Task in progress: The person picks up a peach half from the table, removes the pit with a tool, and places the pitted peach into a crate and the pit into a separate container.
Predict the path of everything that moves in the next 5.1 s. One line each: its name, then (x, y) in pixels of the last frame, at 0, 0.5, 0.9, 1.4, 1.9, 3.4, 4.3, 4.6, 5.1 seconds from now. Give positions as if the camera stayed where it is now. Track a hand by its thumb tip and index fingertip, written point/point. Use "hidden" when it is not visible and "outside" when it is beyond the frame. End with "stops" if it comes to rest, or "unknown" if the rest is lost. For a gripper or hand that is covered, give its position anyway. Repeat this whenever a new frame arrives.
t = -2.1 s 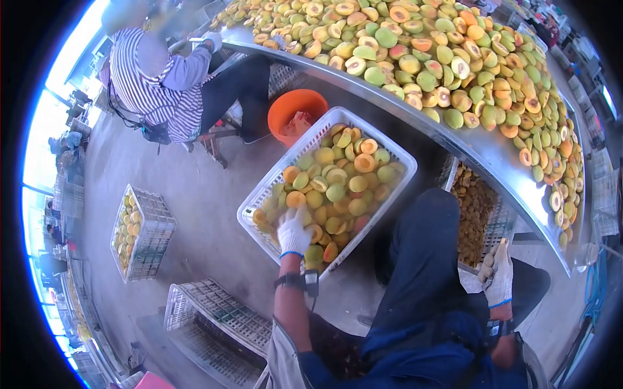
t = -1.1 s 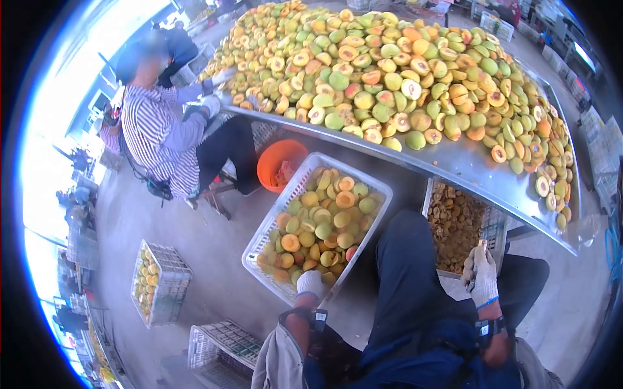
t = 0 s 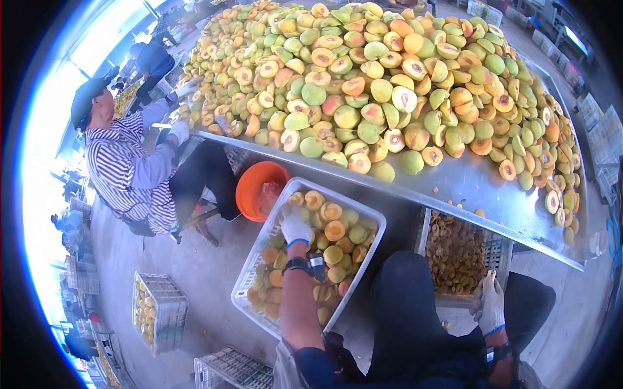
pitting tool with wooden handle: (491, 276) (485, 272) (493, 274) (488, 274) (487, 274) (486, 279) (490, 281) (488, 283) (522, 253)
left hand: (302, 222)/(294, 202) (313, 224)/(307, 208) (310, 229)/(305, 219) (305, 206)/(296, 191) (302, 197)/(292, 188) (302, 220)/(281, 214) (280, 255)/(267, 254) (265, 272)/(264, 274) (379, 244)/(376, 240)
right hand: (488, 275)/(482, 286) (485, 272)/(479, 283) (490, 274)/(486, 286) (486, 274)/(480, 286) (485, 275)/(480, 286) (482, 280)/(479, 289) (486, 282)/(481, 293) (486, 283)/(481, 294) (520, 266)/(510, 264)

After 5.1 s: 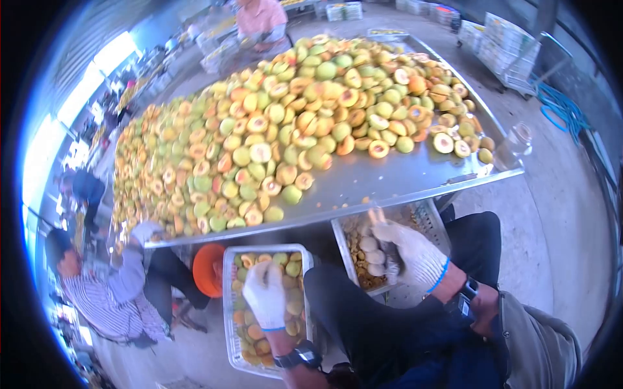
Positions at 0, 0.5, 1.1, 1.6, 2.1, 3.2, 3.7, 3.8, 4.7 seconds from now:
pitting tool with wooden handle: (377, 218) (390, 228) (414, 249) (433, 264) (463, 213) (424, 214) (430, 222) (429, 212) (432, 233)
yellow-green peach half: hidden hidden hidden hidden hidden (358, 195) (392, 229) (399, 230) (400, 240)
left hand: (274, 269)/(272, 268) (396, 251)/(386, 243) (445, 265)/(439, 258) (402, 260)/(399, 254) (389, 180)/(386, 170) (345, 182)/(348, 178) (380, 220)/(386, 209) (391, 222)/(394, 210) (380, 229)/(393, 223)
right hand: (381, 229)/(373, 232) (409, 268)/(389, 246) outside (453, 289)/(434, 260) (463, 224)/(455, 218) (426, 225)/(421, 212) (423, 234)/(424, 225) (425, 224)/(424, 212) (431, 242)/(432, 243)

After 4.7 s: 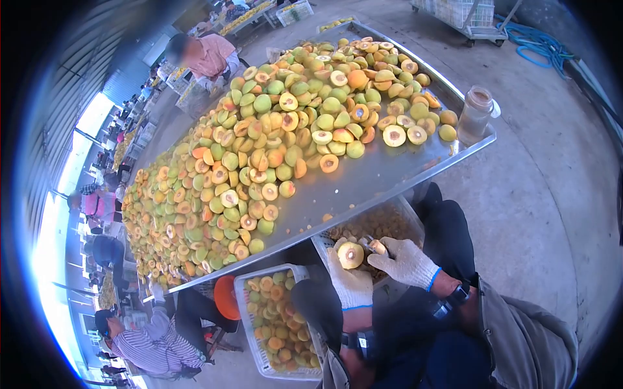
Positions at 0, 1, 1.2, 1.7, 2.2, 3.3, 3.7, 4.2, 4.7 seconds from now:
pitting tool with wooden handle: (375, 246) (369, 260) (367, 258) (368, 261) (369, 270) (379, 275) (375, 279) (378, 279) (375, 254)
yellow-green peach half: (350, 255) (358, 256) (356, 254) (358, 257) (356, 262) (370, 266) (366, 269) (369, 270) (342, 255)
left hand: (328, 250)/(343, 240) (334, 243)/(354, 238) (332, 243)/(353, 236) (334, 246)/(355, 239) (330, 245)/(356, 248) (352, 253)/(372, 255) (341, 259)/(372, 255) (340, 252)/(378, 261) (317, 248)/(332, 241)
right hand: (371, 258)/(380, 254) (367, 271)/(372, 255) (365, 268)/(371, 255) (365, 273)/(367, 254) (367, 282)/(369, 277) (370, 285)/(376, 298) (374, 285)/(393, 296) (375, 284)/(394, 297) (388, 239)/(387, 267)

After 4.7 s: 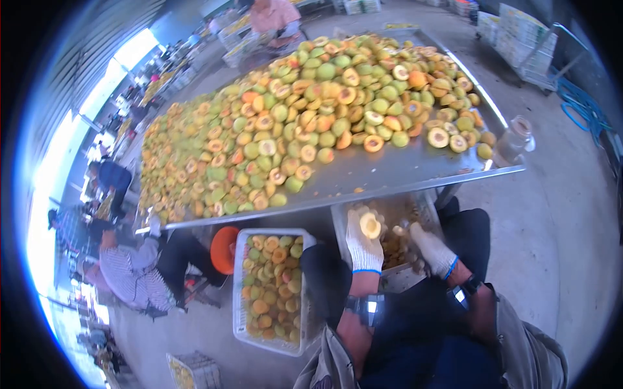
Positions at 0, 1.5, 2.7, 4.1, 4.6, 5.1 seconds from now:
pitting tool with wooden handle: (401, 232) (413, 223) (408, 220) (397, 226) stops
orange peach half: (373, 143) (376, 146) (388, 214) (393, 216) (399, 213) (394, 213)
left hand: (349, 211)/(364, 210) (383, 147)/(371, 147) (372, 204)/(389, 199) (379, 200)/(397, 204) (383, 192)/(401, 198) (377, 194)/(396, 200)
right hand: (417, 222)/(409, 249) (410, 228)/(409, 238) (410, 223)/(405, 218) (395, 232)/(400, 233) (398, 232)/(401, 237) (393, 234)/(396, 228)

